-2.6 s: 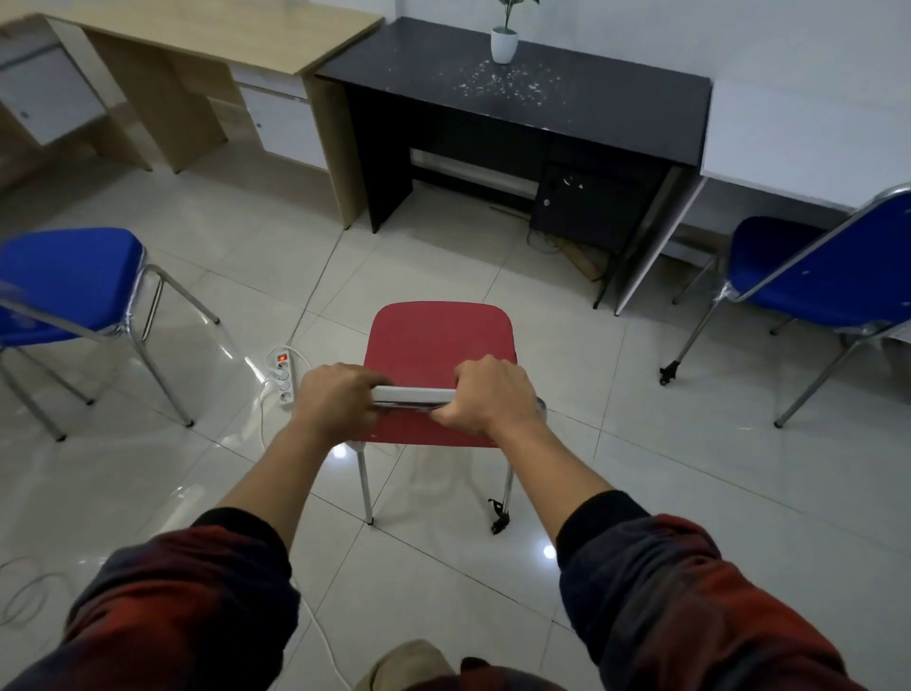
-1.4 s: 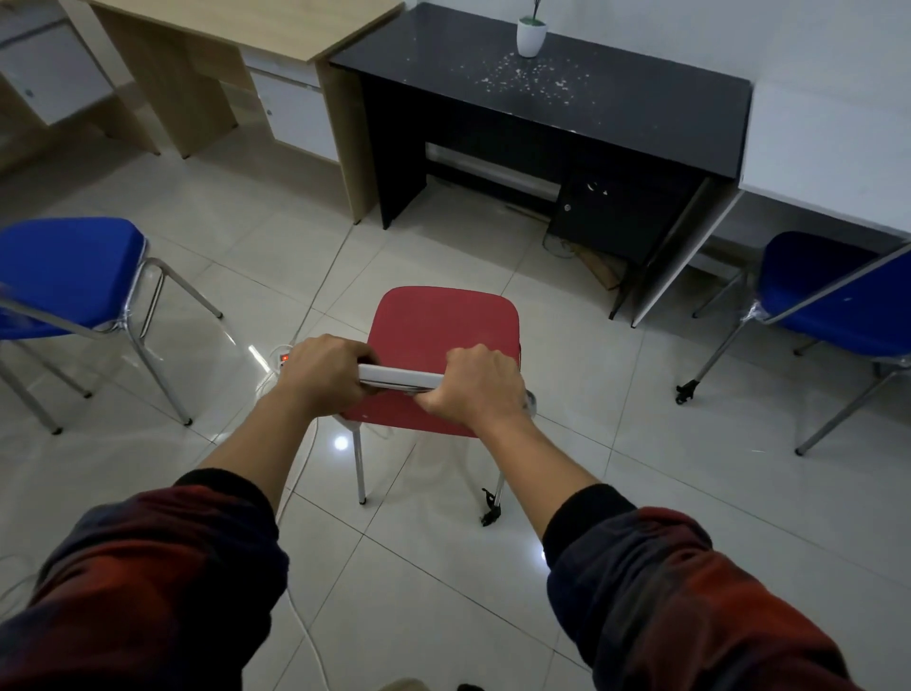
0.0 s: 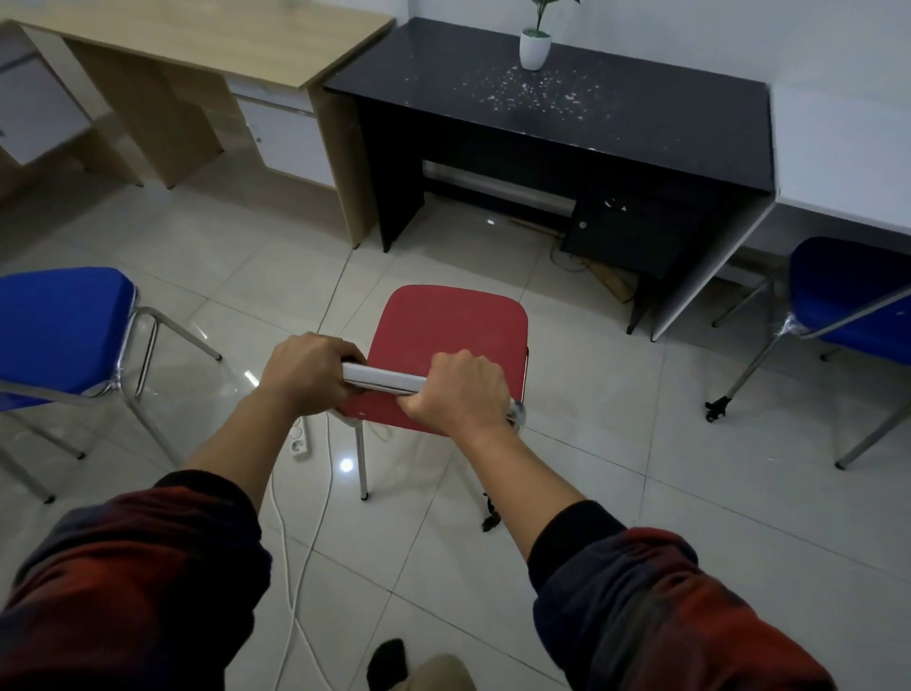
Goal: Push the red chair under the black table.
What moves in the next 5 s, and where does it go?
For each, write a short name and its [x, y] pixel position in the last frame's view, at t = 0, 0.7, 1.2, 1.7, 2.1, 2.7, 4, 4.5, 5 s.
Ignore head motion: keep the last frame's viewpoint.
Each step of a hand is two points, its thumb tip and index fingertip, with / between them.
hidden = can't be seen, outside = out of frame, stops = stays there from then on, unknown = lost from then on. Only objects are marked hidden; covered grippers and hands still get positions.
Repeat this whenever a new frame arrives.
red chair with chrome frame: [438, 368] [367, 270] [384, 254] [477, 233] [519, 222] [483, 186] [356, 152] [398, 132] [448, 124]
left hand: [364, 382]/[363, 364] [324, 266]/[330, 261] [347, 250]/[351, 247] [455, 252]/[459, 247] [510, 246]/[505, 243] [444, 182]/[444, 180] [310, 159]/[310, 152] [390, 127]/[392, 121] [455, 137]/[455, 135]
right hand: [403, 389]/[441, 388] [346, 274]/[385, 276] [366, 257]/[405, 260] [501, 247]/[523, 239] [549, 236]/[566, 228] [481, 179]/[503, 175] [320, 154]/[346, 161] [400, 123]/[431, 130] [484, 119]/[506, 132]

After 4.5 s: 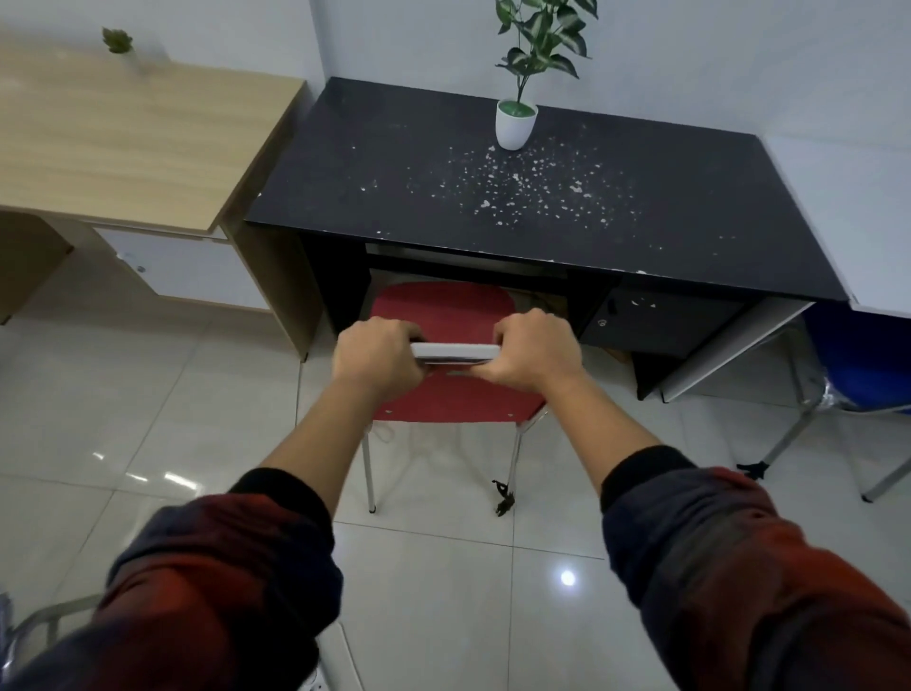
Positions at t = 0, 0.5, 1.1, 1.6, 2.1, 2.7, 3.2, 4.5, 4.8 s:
red chair with chrome frame: [447, 368] [482, 336] [474, 326] [442, 338] [426, 319] [449, 316] [437, 312] [456, 305] [449, 306]
left hand: [432, 360]/[424, 339] [518, 339]/[512, 330] [501, 285]/[466, 276] [434, 305]/[392, 345] [385, 265]/[359, 297] [437, 248]/[408, 285] [420, 241]/[391, 281] [444, 240]/[423, 267] [428, 241]/[410, 267]
right hand: [458, 367]/[499, 357] [573, 325]/[585, 317] [505, 308]/[531, 319] [461, 316]/[487, 351] [416, 279]/[451, 316] [459, 257]/[488, 295] [437, 257]/[468, 293] [486, 239]/[508, 276] [473, 243]/[497, 278]

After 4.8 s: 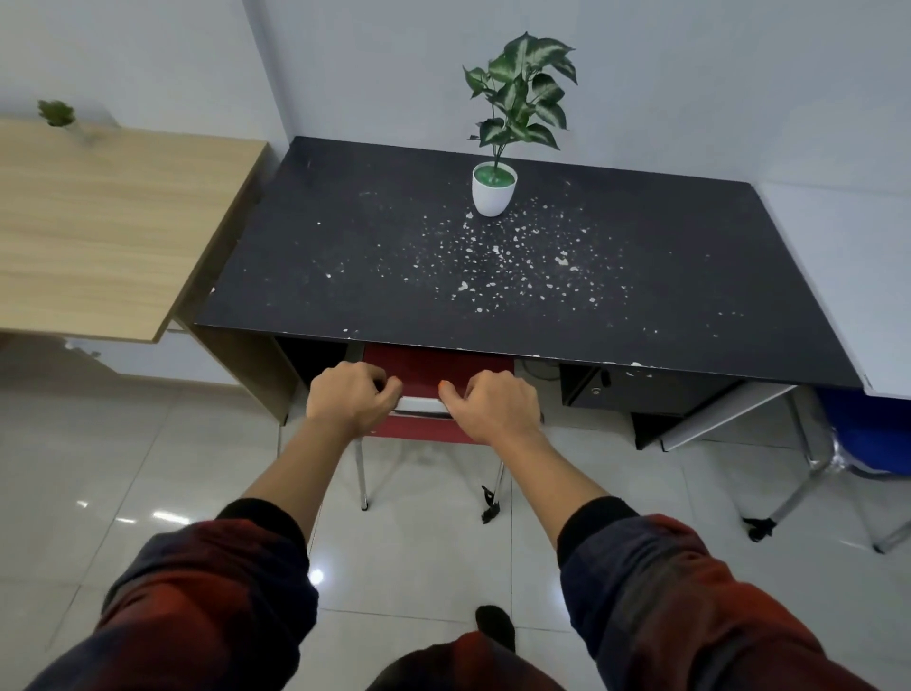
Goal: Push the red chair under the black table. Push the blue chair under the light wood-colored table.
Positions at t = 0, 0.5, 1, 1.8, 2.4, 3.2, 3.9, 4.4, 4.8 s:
red chair with chrome frame: [427, 402] [442, 389] [428, 388] stops
left hand: [392, 378]/[373, 404] [411, 344]/[387, 373] [384, 346]/[365, 373] [390, 337]/[372, 363] [382, 402]/[365, 353] [303, 572]/[298, 534] outside unknown
right hand: [443, 380]/[474, 410] [460, 339]/[490, 372] [441, 350]/[468, 380] [453, 343]/[477, 374] [443, 362]/[487, 347] [345, 550]/[362, 516] outside outside unknown

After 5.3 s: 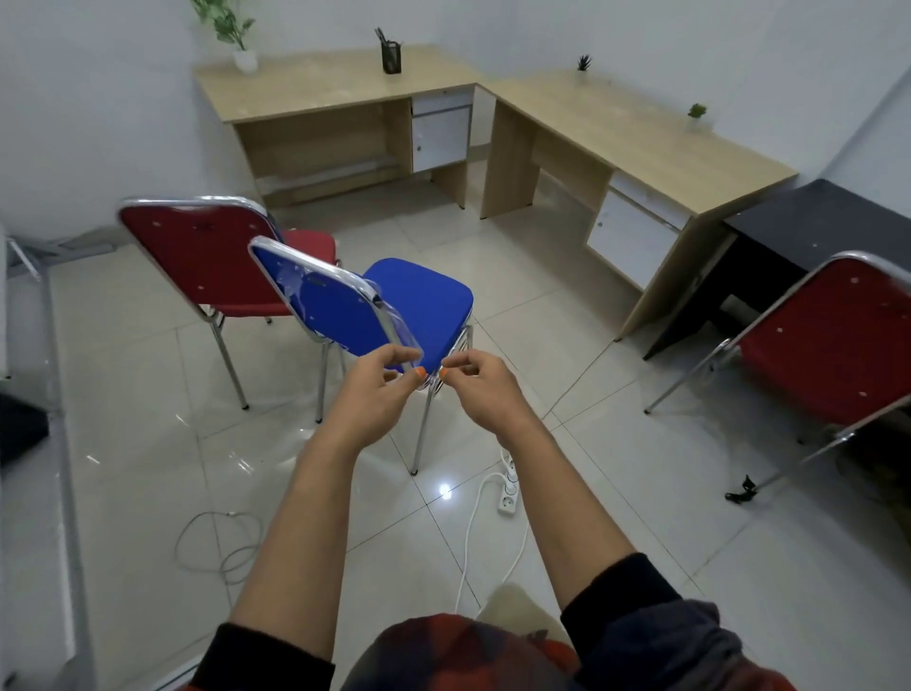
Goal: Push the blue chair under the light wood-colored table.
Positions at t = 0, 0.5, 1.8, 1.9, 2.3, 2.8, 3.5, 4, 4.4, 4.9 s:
blue chair with chrome frame: [377, 313] [377, 313] [378, 313] [379, 316] [377, 321] [384, 321] [407, 323] [415, 318] [436, 316] [452, 310]
left hand: [423, 367]/[422, 354] [367, 283]/[370, 275] [285, 264]/[298, 258] [278, 272]/[295, 267] [276, 288]/[298, 281] [304, 255]/[295, 264] [347, 255]/[332, 273] [349, 249]/[334, 262] [386, 247]/[375, 258] [420, 243]/[409, 256]
right hand: [443, 366]/[442, 362] [406, 288]/[405, 289] [339, 263]/[335, 280] [334, 271]/[332, 290] [337, 281]/[341, 298] [356, 273]/[359, 298] [398, 274]/[400, 298] [391, 268]/[389, 288] [429, 262]/[436, 286] [465, 255]/[475, 274]

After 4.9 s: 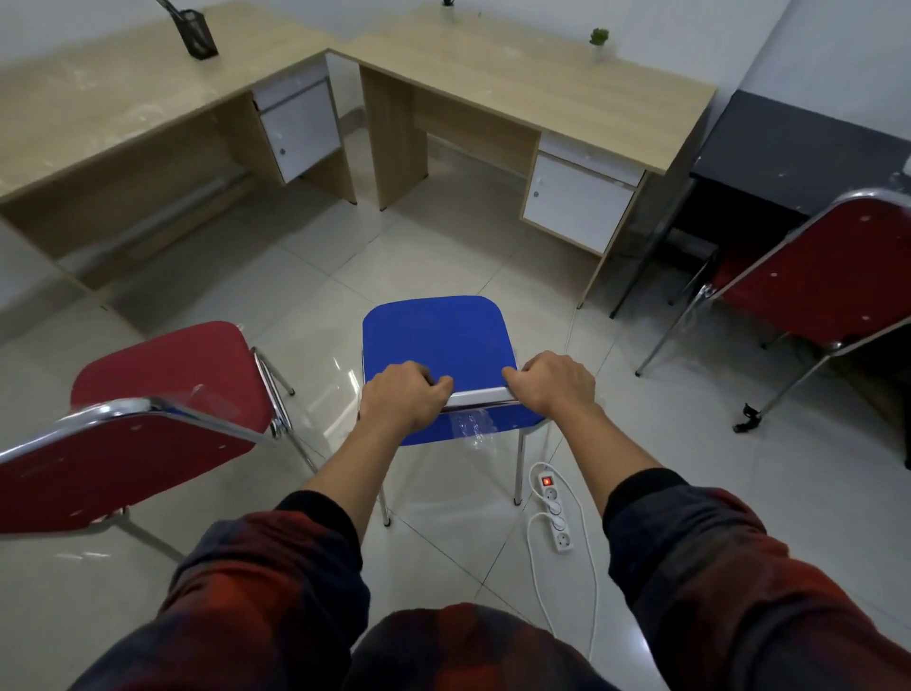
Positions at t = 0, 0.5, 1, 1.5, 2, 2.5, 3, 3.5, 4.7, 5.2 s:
blue chair with chrome frame: [447, 379] [443, 365] [437, 340] [424, 332] [408, 291] [385, 259] [366, 225] [373, 215] [407, 166] [423, 150]
left hand: [442, 373]/[427, 391] [415, 361]/[404, 379] [403, 330]/[397, 347] [375, 326]/[369, 342] [373, 277]/[369, 294] [351, 243]/[348, 256] [341, 211]/[334, 225] [361, 201]/[352, 217] [399, 150]/[391, 168] [429, 133]/[411, 159]
right hand: [507, 364]/[528, 384] [485, 353]/[505, 375] [474, 320]/[497, 341] [441, 324]/[464, 351] [440, 279]/[460, 301] [414, 248]/[430, 268] [395, 217]/[413, 239] [416, 207]/[431, 231] [452, 155]/[462, 177] [450, 139]/[471, 172]

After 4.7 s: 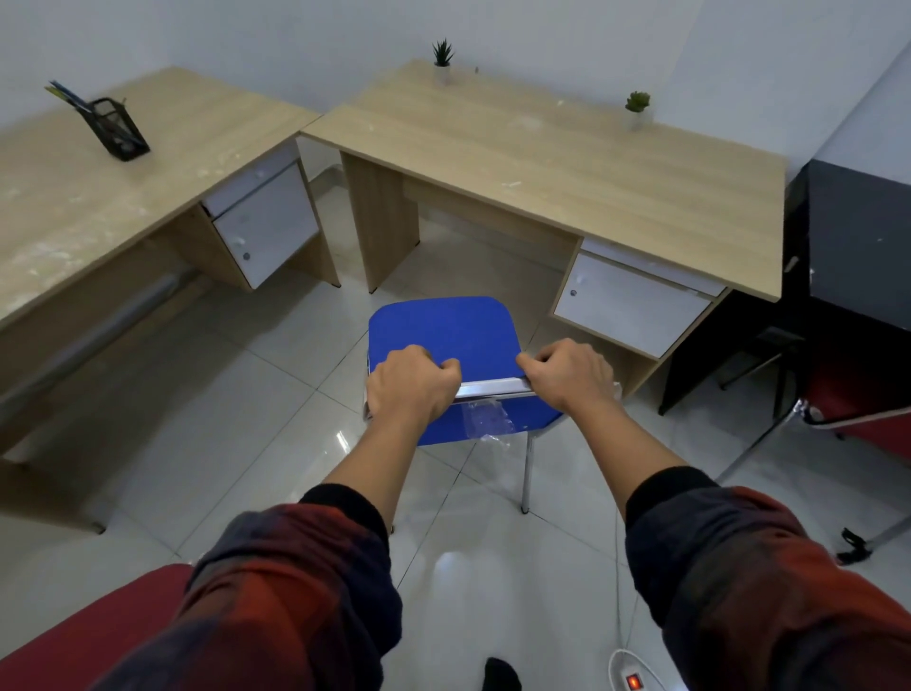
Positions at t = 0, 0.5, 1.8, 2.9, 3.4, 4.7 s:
blue chair with chrome frame: [455, 376] [476, 345] [442, 273] [377, 265] [369, 256] [361, 189]
left hand: [444, 358]/[432, 383] [489, 328]/[459, 362] [439, 264]/[425, 286] [338, 249]/[332, 266] [327, 236]/[315, 250] [339, 169]/[326, 190]
right hand: [525, 353]/[541, 382] [518, 324]/[547, 362] [490, 269]/[513, 296] [385, 261]/[409, 290] [373, 255]/[391, 288] [376, 191]/[379, 211]

